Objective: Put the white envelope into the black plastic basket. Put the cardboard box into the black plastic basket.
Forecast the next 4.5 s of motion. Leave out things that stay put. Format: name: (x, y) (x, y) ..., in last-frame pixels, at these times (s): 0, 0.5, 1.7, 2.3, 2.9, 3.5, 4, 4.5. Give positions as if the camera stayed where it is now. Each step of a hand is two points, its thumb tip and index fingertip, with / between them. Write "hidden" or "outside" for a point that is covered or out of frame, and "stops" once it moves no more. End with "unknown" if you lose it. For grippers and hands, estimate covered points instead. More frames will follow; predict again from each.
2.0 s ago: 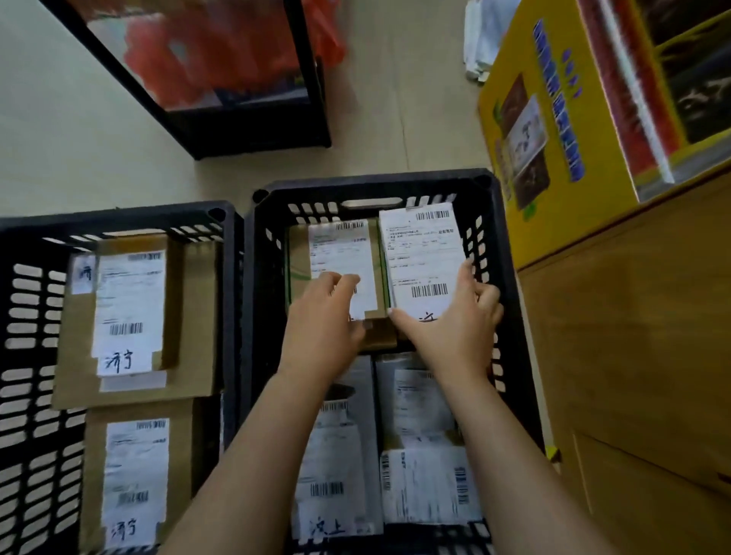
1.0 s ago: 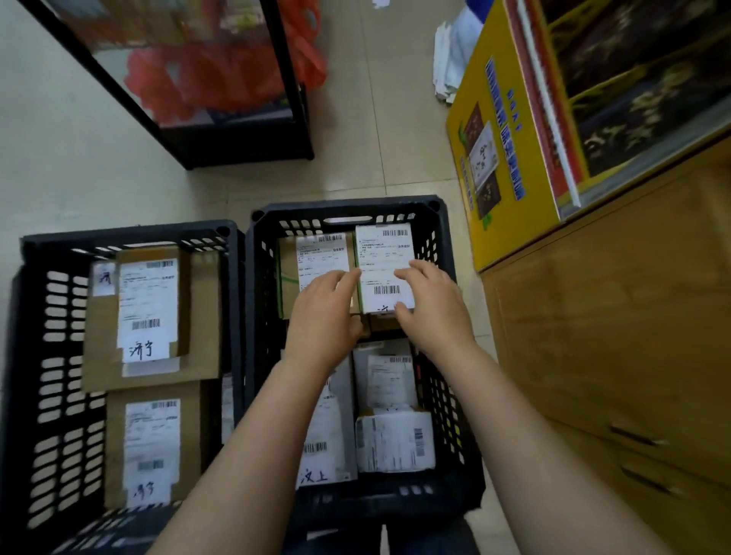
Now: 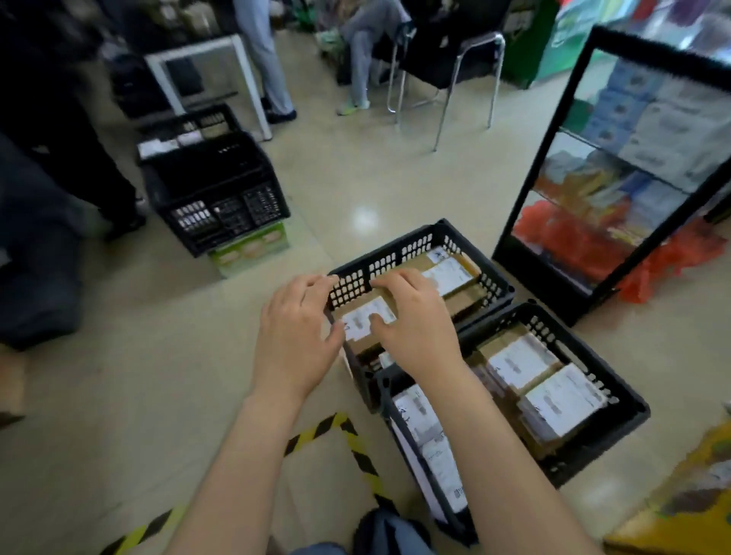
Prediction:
left hand: (337, 322)/(332, 278) outside outside outside outside outside outside outside
right hand: (375, 317)/(372, 283) (29, 384)/(6, 343) outside outside outside outside outside outside

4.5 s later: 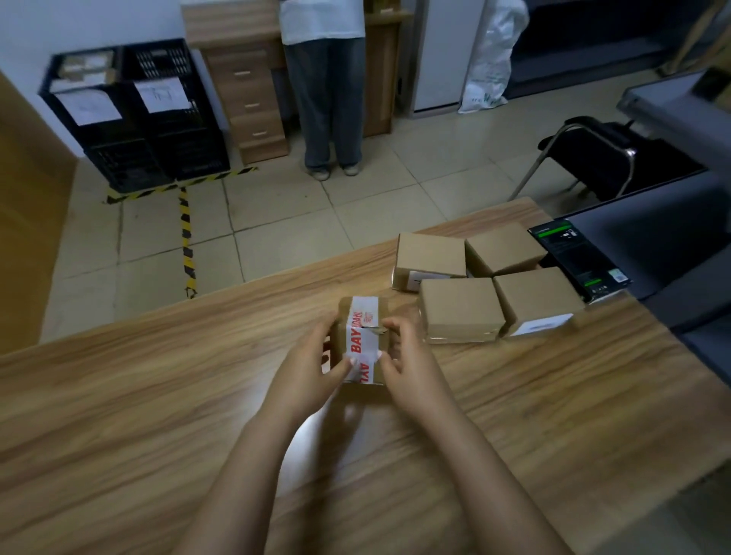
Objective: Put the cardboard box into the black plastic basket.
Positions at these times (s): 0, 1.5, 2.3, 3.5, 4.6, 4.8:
small cardboard box with red-lettered tape: (362, 341) (290, 395) (247, 385) (252, 384) outside hidden
left hand: (353, 358)/(342, 314) (299, 451)/(260, 383) (250, 419)/(213, 378) (209, 403)/(190, 360) outside unknown
right hand: (382, 354)/(384, 320) (326, 417)/(328, 400) (278, 414)/(269, 385) (243, 439)/(270, 364) outside unknown

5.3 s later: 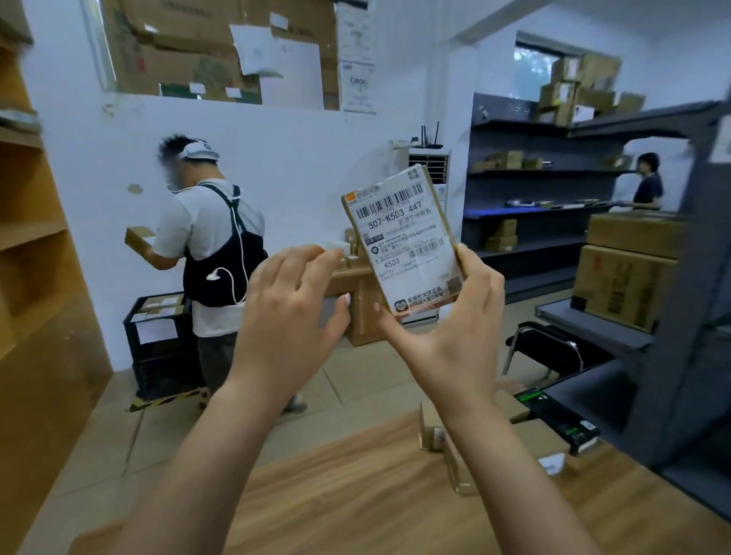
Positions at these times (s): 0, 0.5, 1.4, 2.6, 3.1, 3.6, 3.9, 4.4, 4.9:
small cardboard box with red-lettered tape: (403, 243) (480, 242) (602, 276) hidden hidden hidden hidden hidden hidden
left hand: (339, 296)/(330, 253) (439, 294)/(428, 256) (558, 327)/(556, 287) unknown
right hand: (382, 306)/(457, 250) (480, 301)/(551, 248) (612, 330)/(699, 281) unknown

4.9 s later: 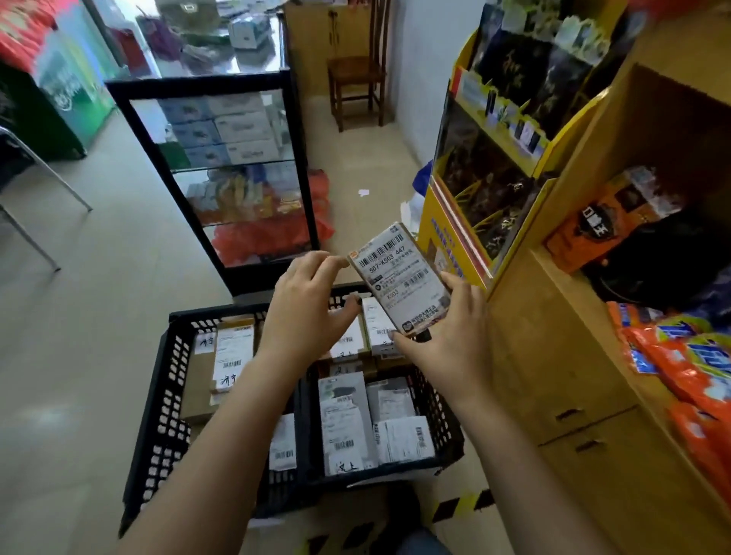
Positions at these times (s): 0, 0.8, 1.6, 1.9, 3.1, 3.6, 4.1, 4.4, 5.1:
small cardboard box with red-lettered tape: (401, 280) (397, 358) (396, 398) (393, 403) (381, 375) hidden hidden hidden hidden
left hand: (353, 296)/(343, 264) (391, 358)/(371, 338) (395, 422)/(382, 398) (395, 434)/(383, 406) (263, 319)/(242, 296) outside unknown
right hand: (392, 330)/(438, 274) (407, 385)/(407, 345) (404, 408)/(405, 392) (404, 416)/(398, 390) (283, 291)/(266, 270) outside unknown

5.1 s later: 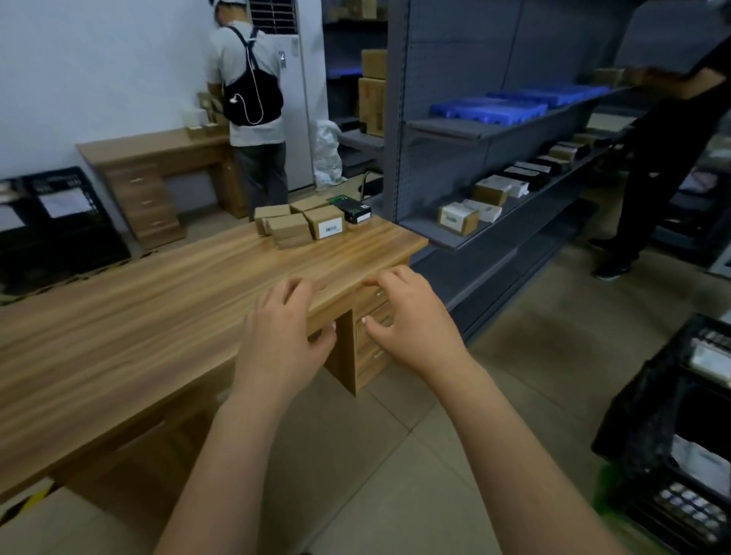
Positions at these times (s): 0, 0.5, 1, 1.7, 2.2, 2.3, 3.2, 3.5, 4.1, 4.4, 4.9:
brown cardboard box with large white label: (289, 230) (289, 230) (289, 230) (285, 227) (275, 236) (272, 241) (264, 269) (263, 277) (259, 281) (261, 281) (268, 267)
left hand: (335, 322)/(324, 274) (282, 220)/(275, 197) (272, 195)/(265, 184) (276, 220)/(262, 217) (273, 236)/(248, 226) (270, 239)/(246, 232) (254, 270)/(243, 264) (251, 283)/(238, 277) (253, 296)/(236, 279) (253, 297)/(241, 277) (254, 285)/(237, 279)
right hand: (363, 314)/(360, 276) (299, 215)/(298, 194) (293, 189)/(293, 181) (292, 218)/(292, 212) (285, 224)/(289, 214) (282, 228)/(284, 221) (275, 262)/(282, 258) (279, 273)/(284, 259) (276, 286)/(279, 271) (276, 288)/(285, 259) (274, 271)/(279, 250)

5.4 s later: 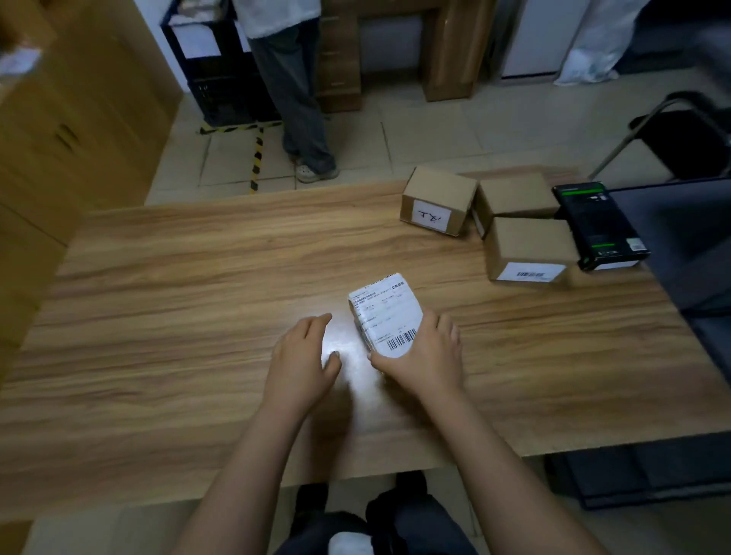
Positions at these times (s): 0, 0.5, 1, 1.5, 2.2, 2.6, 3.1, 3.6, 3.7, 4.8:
brown cardboard box with large white label: (387, 318) (490, 318) hidden hidden hidden hidden hidden hidden hidden hidden
left hand: (335, 355)/(327, 315) (392, 321)/(407, 283) outside unknown
right hand: (370, 354)/(419, 322) (433, 347)/(546, 343) unknown

